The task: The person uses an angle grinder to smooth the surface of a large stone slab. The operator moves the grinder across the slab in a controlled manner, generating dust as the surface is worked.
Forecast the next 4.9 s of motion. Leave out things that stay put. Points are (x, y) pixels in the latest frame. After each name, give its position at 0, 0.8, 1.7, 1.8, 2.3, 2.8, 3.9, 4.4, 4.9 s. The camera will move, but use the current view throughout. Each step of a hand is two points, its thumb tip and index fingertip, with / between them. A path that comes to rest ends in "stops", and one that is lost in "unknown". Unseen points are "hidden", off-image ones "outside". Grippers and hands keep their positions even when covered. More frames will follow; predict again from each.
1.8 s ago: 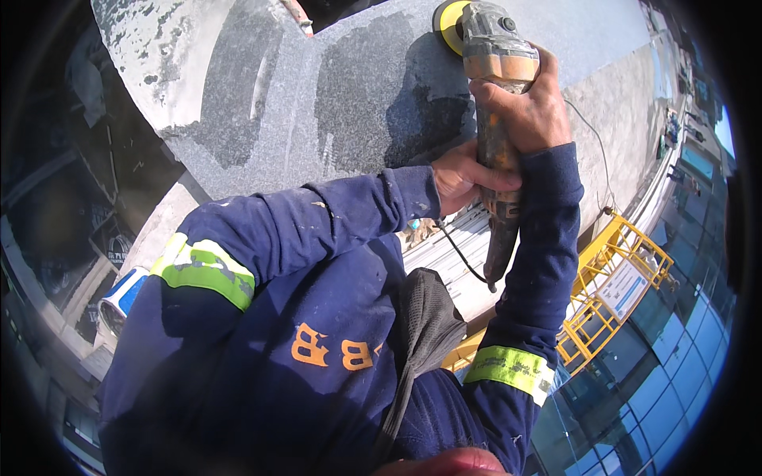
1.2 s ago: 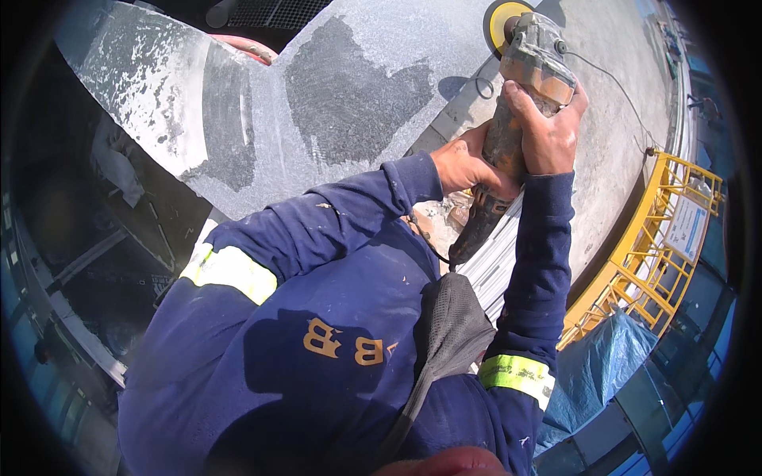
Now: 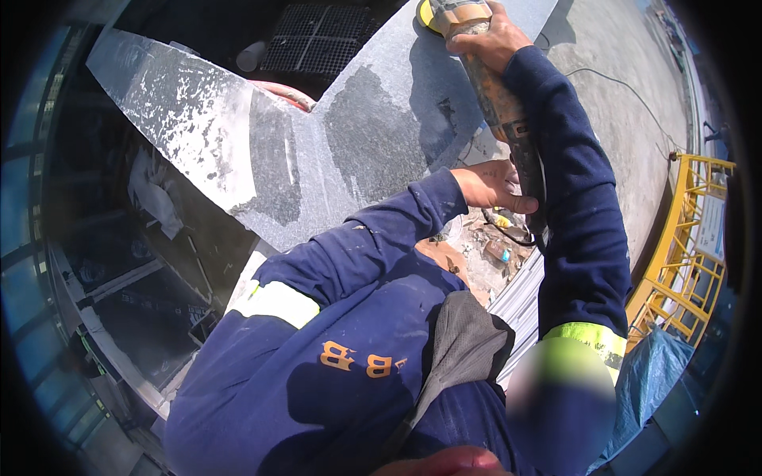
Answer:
angle grinder with yellow disc: (491, 77) hidden hidden hidden hidden hidden (605, 222) (589, 105) (568, 75)
left hand: (538, 208)/(535, 177) (484, 221)/(492, 189) (486, 217)/(497, 184) (485, 218)/(496, 185) (485, 218)/(497, 185) (483, 218)/(495, 188) (466, 222)/(480, 196) (472, 233)/(483, 207) (479, 234)/(489, 208)

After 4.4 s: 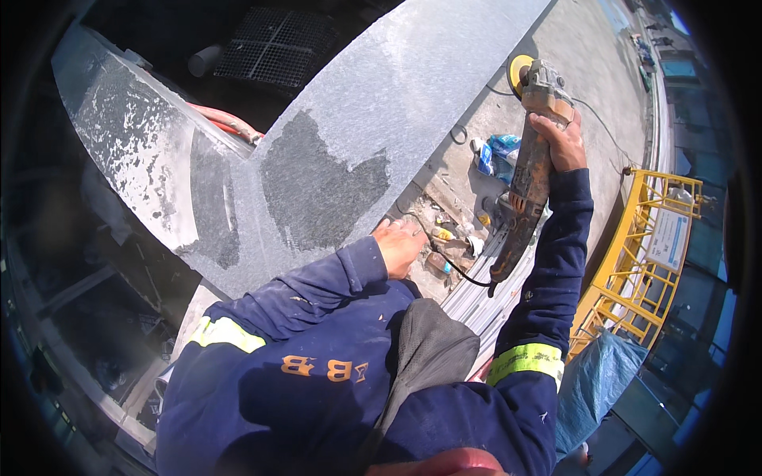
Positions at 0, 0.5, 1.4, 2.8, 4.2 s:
angle grinder with yellow disc: (537, 149) (520, 115) (492, 93) (438, 114) (514, 228)
left hand: (406, 267)/(418, 241) (413, 268)/(424, 243) (425, 261)/(433, 248) (421, 281)/(433, 259) (477, 293)/(478, 263)
right hand: (534, 118)/(553, 106) (503, 74)/(523, 62) (467, 67)/(492, 35) (404, 103)/(422, 40) (507, 218)/(549, 183)

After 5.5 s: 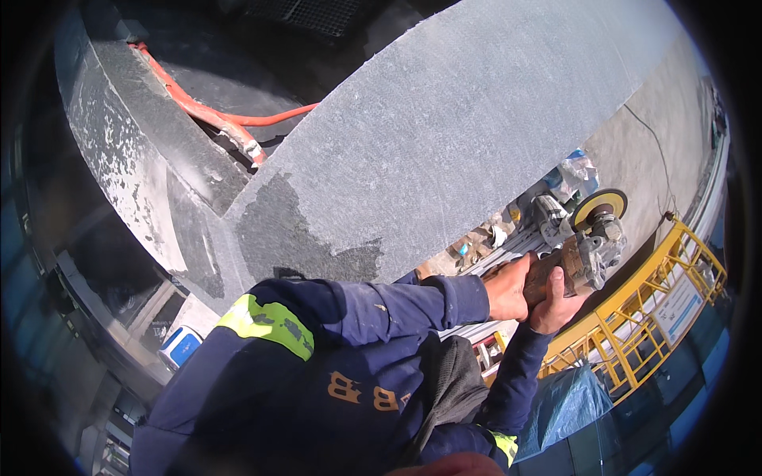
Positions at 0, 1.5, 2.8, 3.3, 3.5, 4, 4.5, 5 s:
angle grinder with yellow disc: (569, 264) (568, 271) (564, 279) (561, 292) (561, 296) (574, 257) (585, 146) (598, 162)
left hand: (530, 314)/(540, 269) (526, 316)/(543, 275) (520, 324)/(543, 277) (517, 334)/(545, 276) (515, 339)/(547, 284) (544, 318)/(566, 248) (577, 269)/(572, 183) (586, 255)/(585, 185)
right hand: (560, 267)/(579, 258) (548, 271)/(587, 264) (549, 282)/(583, 273) (545, 291)/(584, 288) (543, 294)/(584, 291) (560, 260)/(598, 242) (574, 138)/(601, 110) (594, 133)/(616, 119)

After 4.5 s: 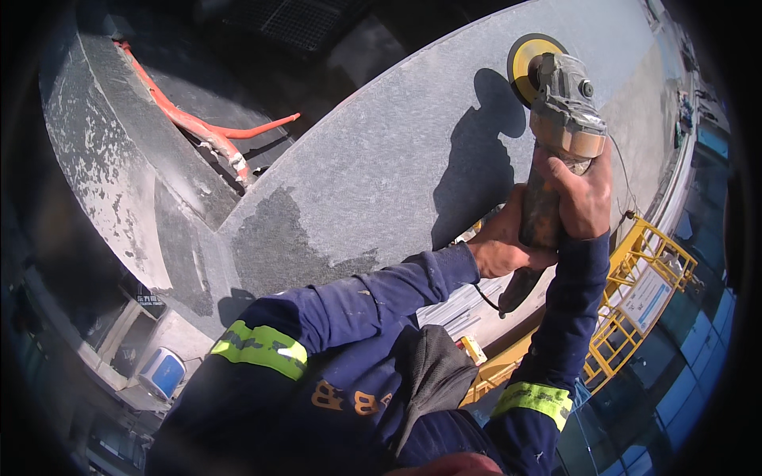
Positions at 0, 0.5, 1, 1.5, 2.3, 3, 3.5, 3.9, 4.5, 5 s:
angle grinder with yellow disc: (555, 161) (565, 174) (559, 164) (557, 163) (574, 196) (547, 248) (439, 312) (441, 323) (449, 304) (440, 300)
left hand: (551, 265)/(541, 192) (558, 253)/(553, 194) (553, 236)/(552, 191) (555, 237)/(551, 190) (552, 277)/(548, 214) (526, 320)/(529, 251) (435, 362)/(451, 319) (427, 372)/(445, 318) (435, 362)/(455, 303) (435, 370)/(454, 313)
right hand: (547, 155)/(569, 130) (563, 150)/(581, 136) (548, 140)/(567, 123) (550, 140)/(580, 123) (573, 179)/(595, 164) (536, 240)/(573, 211) (418, 320)/(471, 273) (420, 326)/(481, 286) (429, 301)/(491, 261) (421, 297)/(487, 251)

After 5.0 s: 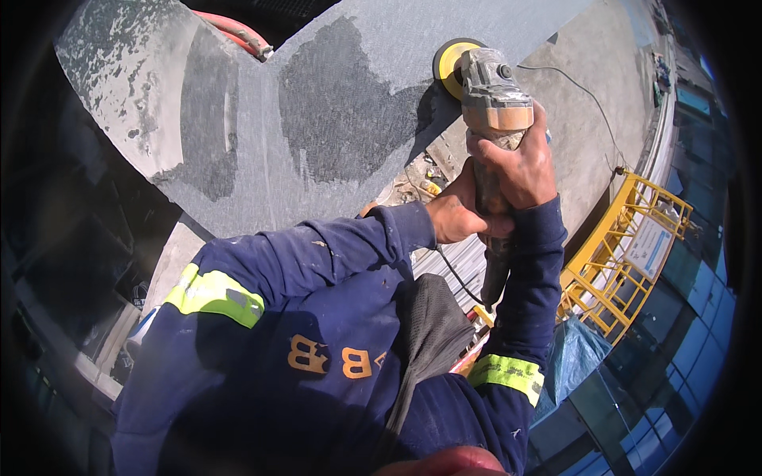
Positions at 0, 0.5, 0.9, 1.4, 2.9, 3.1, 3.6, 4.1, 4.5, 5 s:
angle grinder with yellow disc: (495, 149) (500, 145) (494, 152) (491, 153) (493, 168) (500, 162) (491, 158) (494, 149) (487, 157) (483, 149)
left hand: (510, 233)/(508, 174) (512, 238)/(515, 188) (510, 240)/(515, 177) (509, 241)/(517, 192) (509, 256)/(515, 209) (509, 255)/(514, 219) (510, 248)/(515, 201) (512, 246)/(517, 196) (511, 252)/(515, 187) (513, 240)/(501, 166)
right hand: (478, 140)/(524, 98) (478, 143)/(522, 98) (477, 148)/(520, 99) (474, 146)/(514, 96) (473, 171)/(511, 118) (479, 169)/(516, 116) (473, 159)/(511, 111) (470, 155)/(510, 107) (465, 158)/(503, 107) (463, 149)/(499, 98)

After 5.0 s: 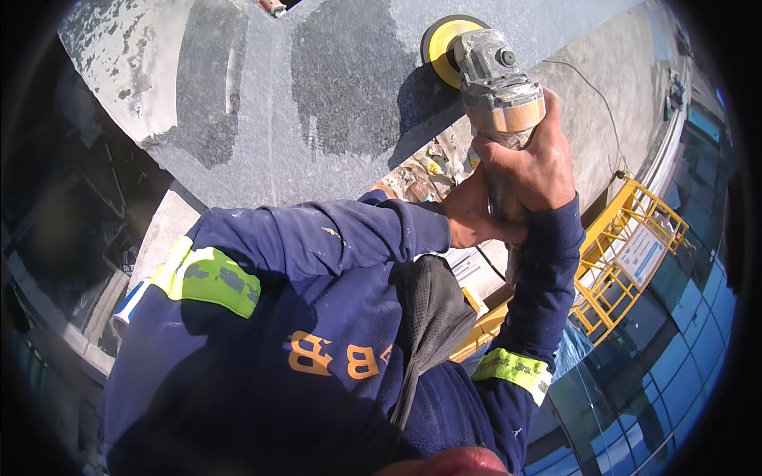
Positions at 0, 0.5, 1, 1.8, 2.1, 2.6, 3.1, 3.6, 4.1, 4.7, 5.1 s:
angle grinder with yellow disc: (505, 137) (508, 142) (519, 149) (503, 165) (504, 168) (510, 164) (500, 173) (511, 172) (496, 175) (500, 176) (495, 182)
left hand: (524, 235)/(520, 157) (522, 238)/(524, 167) (522, 249)/(524, 186) (516, 252)/(524, 200) (516, 258)/(525, 199) (512, 256)/(518, 201) (512, 263)/(519, 210) (509, 257)/(515, 214) (508, 262)/(513, 210) (507, 264)/(516, 218) (506, 266)/(515, 220)
right hand: (487, 134)/(528, 88) (485, 143)/(528, 97) (495, 150)/(539, 111) (490, 167)/(533, 122) (488, 171)/(533, 124) (489, 172)/(535, 124) (485, 179)/(529, 128) (491, 177)/(537, 134) (481, 182)/(528, 131) (484, 186)/(528, 134) (480, 190)/(523, 136)

